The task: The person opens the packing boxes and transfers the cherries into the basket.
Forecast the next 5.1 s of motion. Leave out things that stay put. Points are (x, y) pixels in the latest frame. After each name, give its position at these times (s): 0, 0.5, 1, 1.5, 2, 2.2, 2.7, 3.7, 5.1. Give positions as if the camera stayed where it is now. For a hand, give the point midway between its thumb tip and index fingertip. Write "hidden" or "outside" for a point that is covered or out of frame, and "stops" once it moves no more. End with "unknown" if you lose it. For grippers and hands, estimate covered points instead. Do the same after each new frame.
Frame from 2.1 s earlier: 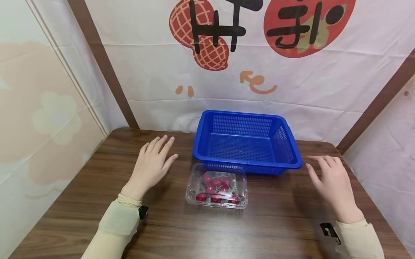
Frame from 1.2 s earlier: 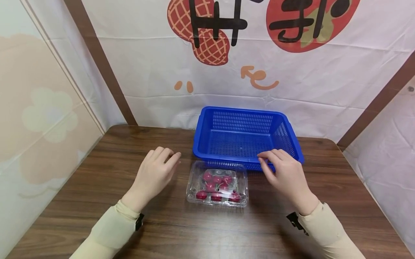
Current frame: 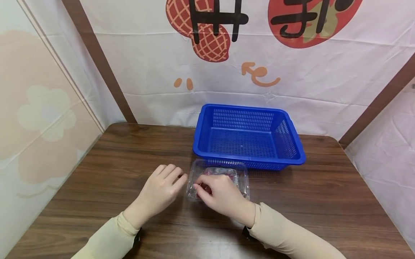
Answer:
left hand: (173, 175) (180, 189) (180, 195) (181, 197) (182, 197) (183, 197) (184, 196) stops
right hand: (188, 186) (183, 198) (177, 210) (175, 212) (177, 207) (178, 205) (185, 203) (188, 201) (190, 201)

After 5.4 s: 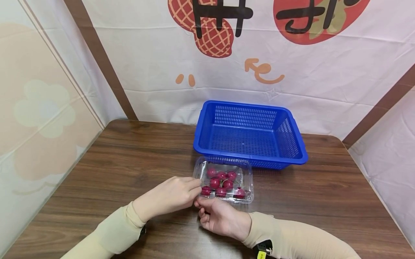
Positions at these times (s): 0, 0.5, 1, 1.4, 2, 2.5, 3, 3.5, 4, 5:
left hand: (186, 193) (185, 193) (189, 192) (192, 193) (202, 197) (222, 201) (235, 201) (244, 199) (250, 200) (249, 201)
right hand: (189, 199) (189, 199) (189, 200) (190, 202) (207, 210) (228, 212) (246, 203) (250, 198) (250, 200) (248, 202)

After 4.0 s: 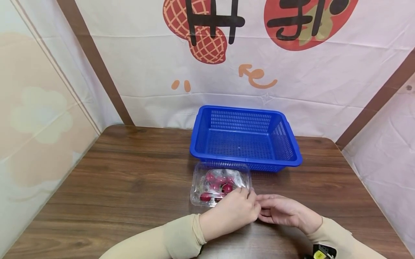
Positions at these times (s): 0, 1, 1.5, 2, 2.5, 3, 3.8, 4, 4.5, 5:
left hand: (246, 202) (245, 203) (245, 205) (244, 204) (245, 203) (245, 202) (238, 195) (232, 192) (221, 187) (222, 186)

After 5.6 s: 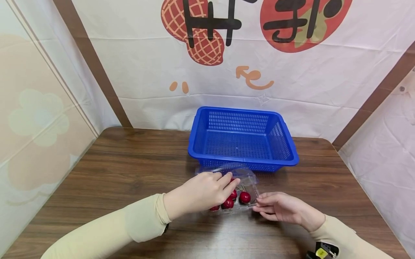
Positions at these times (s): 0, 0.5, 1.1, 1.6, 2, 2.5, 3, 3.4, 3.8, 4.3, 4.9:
clear plastic clamshell box: (226, 189) (230, 193) (234, 196) (237, 200) (234, 202) (230, 203) (225, 204) (220, 203) (218, 203) (216, 200) (217, 197)
red cherry: (231, 183) (233, 185) (235, 189) (239, 194) (238, 196) (236, 199) (234, 200) (234, 200) (232, 197) (230, 195) (230, 189)
left hand: (226, 182) (223, 177) (225, 174) (220, 168) (208, 165) (194, 165) (181, 170) (173, 177) (168, 176) stops
right hand: (249, 200) (253, 200) (259, 196) (263, 194) (264, 192) (265, 193) (261, 194) (259, 188) (256, 183) (254, 185) (254, 179)

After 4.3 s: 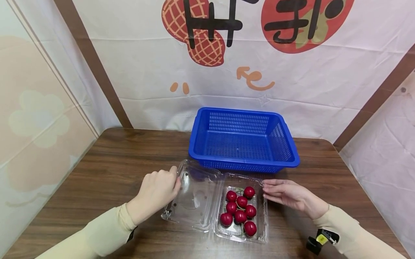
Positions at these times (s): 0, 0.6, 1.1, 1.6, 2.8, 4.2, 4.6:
red cherry: (231, 196) (231, 191) (231, 188) stops
left hand: (165, 178) (167, 178) (168, 179) (168, 181) (173, 183) (212, 192) (213, 193)
right hand: (255, 186) (255, 180) (255, 178) stops

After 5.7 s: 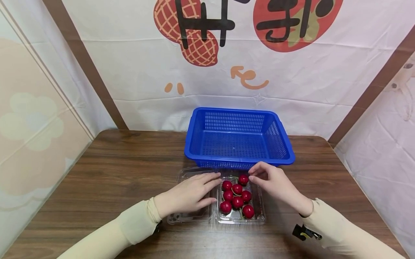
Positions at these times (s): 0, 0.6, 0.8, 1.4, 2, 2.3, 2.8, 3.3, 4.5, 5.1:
red cherry: (226, 186) (226, 186) (226, 186) (226, 186) (227, 186) (227, 185) (227, 184) (227, 183) (229, 174) (225, 165)
right hand: (241, 176) (227, 178) (222, 180) (219, 183) (217, 186) (217, 187) (216, 187) (215, 187) (217, 175) (213, 166)

